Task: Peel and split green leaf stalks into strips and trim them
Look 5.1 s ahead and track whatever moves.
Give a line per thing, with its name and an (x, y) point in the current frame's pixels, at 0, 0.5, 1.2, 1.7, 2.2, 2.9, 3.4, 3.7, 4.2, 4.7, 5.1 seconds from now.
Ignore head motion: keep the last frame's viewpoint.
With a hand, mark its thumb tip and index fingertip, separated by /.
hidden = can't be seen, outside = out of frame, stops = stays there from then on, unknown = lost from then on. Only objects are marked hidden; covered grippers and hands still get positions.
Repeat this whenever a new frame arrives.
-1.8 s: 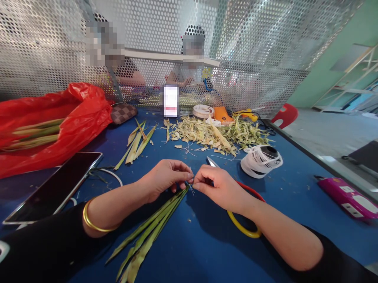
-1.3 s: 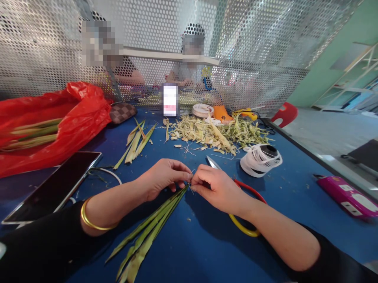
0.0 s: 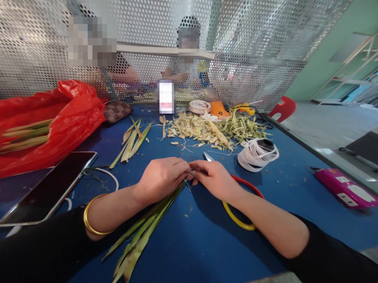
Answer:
tied bundle of green leaf strips: (151, 219) (152, 215) (151, 215) (155, 210) (152, 217) (151, 214) (161, 212) (171, 186) (152, 157) (159, 151) (160, 147)
scissors with red and yellow handles: (233, 190) (233, 190) (233, 190) (233, 190) (233, 190) (233, 190) (233, 190) (233, 190) (233, 190) (227, 186) (242, 187)
left hand: (186, 171)/(186, 176) (186, 169)/(186, 175) (181, 161)/(181, 165) (184, 157)/(179, 161) (184, 167)/(184, 170) (183, 160)/(183, 162) (200, 174)/(205, 196) (186, 164)/(195, 169) (184, 156)/(187, 161) (188, 166)/(186, 176) (182, 163)/(182, 169)
right hand: (192, 174)/(182, 170) (193, 174)/(192, 177) (200, 182)/(198, 189) (202, 186)/(200, 193) (188, 181)/(191, 188) (186, 176)/(191, 181) (195, 166)/(197, 171) (195, 179)/(189, 185) (184, 198)/(180, 199) (243, 200)/(234, 176) (234, 196)/(226, 177)

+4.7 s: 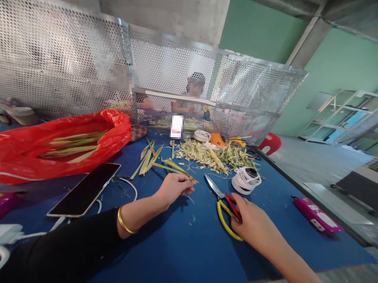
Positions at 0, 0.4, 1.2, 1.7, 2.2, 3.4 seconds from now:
scissors with red and yellow handles: (225, 204) (235, 202) (223, 209) (219, 207) (217, 207) (221, 209)
right hand: (237, 217)/(230, 196) (230, 208)/(224, 195) (223, 228)/(217, 197) (218, 225)/(213, 195) (217, 212)/(211, 193) (222, 213)/(215, 198)

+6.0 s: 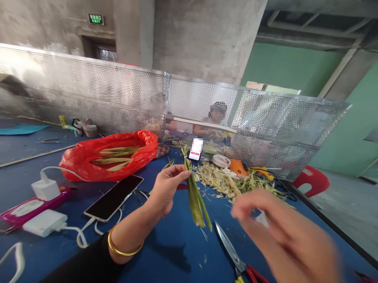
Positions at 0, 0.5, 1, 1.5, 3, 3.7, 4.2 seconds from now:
tied bundle of green leaf strips: (194, 193) (210, 205) (201, 231) (198, 248) (215, 216) (205, 218) (198, 207)
left hand: (193, 172)/(190, 173) (188, 173)/(189, 167) (201, 187)/(203, 191) (212, 212)/(215, 217) (198, 191)/(203, 194) (206, 199)/(210, 204) (196, 187)/(201, 186)

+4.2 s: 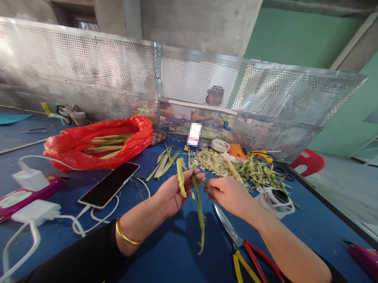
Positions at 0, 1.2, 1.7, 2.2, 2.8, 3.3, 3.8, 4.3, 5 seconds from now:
tied bundle of green leaf strips: (196, 191) (190, 190) (202, 193) (198, 195) (189, 189) (191, 206) (204, 184) (200, 184) (206, 194)
left hand: (193, 172)/(198, 171) (192, 170)/(196, 170) (205, 182)/(208, 189) (202, 184)/(205, 187) (192, 174)/(198, 173) (198, 180)/(203, 179) (202, 181)/(207, 181) (196, 173)/(199, 171) (202, 175)/(200, 177)
right hand: (209, 187)/(210, 197) (199, 194)/(202, 198) (213, 173)/(208, 163) (212, 179)/(210, 183) (200, 193)/(198, 199) (198, 196)/(192, 197) (205, 176)/(205, 182) (203, 185)/(204, 189) (206, 188)/(196, 190)

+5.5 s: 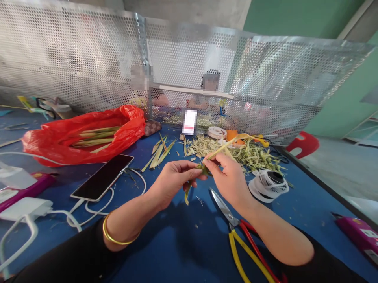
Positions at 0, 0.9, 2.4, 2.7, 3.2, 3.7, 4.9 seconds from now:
tied bundle of green leaf strips: (204, 167) (198, 171) (196, 194) (196, 185) (200, 188) (201, 194) (197, 201)
left hand: (204, 170)/(204, 172) (195, 159)/(194, 157) (200, 178)/(203, 177) (197, 168)/(199, 166) (205, 176)/(203, 172) (199, 175)/(203, 176) (205, 178)/(204, 178)
right hand: (206, 159)/(204, 162) (200, 172)/(202, 175) (203, 166)/(202, 170) (213, 172)/(205, 161) (205, 164)/(208, 171) (203, 174)/(205, 181) (202, 169)/(207, 177)

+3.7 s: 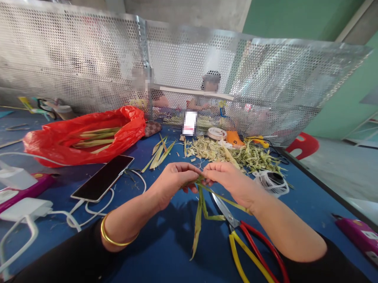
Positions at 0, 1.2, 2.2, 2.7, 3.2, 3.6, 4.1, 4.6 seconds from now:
tied bundle of green leaf strips: (201, 195) (197, 202) (188, 186) (186, 182) (200, 174) (204, 174) (202, 167) (194, 167)
left hand: (199, 176)/(203, 176) (206, 179)/(204, 179) (193, 166)/(194, 166) (192, 167)/(191, 164) (197, 174)/(198, 173) (199, 171)/(202, 171) (198, 166)/(198, 165) (192, 161)/(194, 164)
right hand: (203, 174)/(205, 182) (203, 169)/(207, 177) (204, 175)/(204, 179) (200, 175)/(194, 173) (206, 161)/(205, 166) (204, 159)/(206, 165) (205, 172)/(205, 168) (197, 189)/(190, 184)

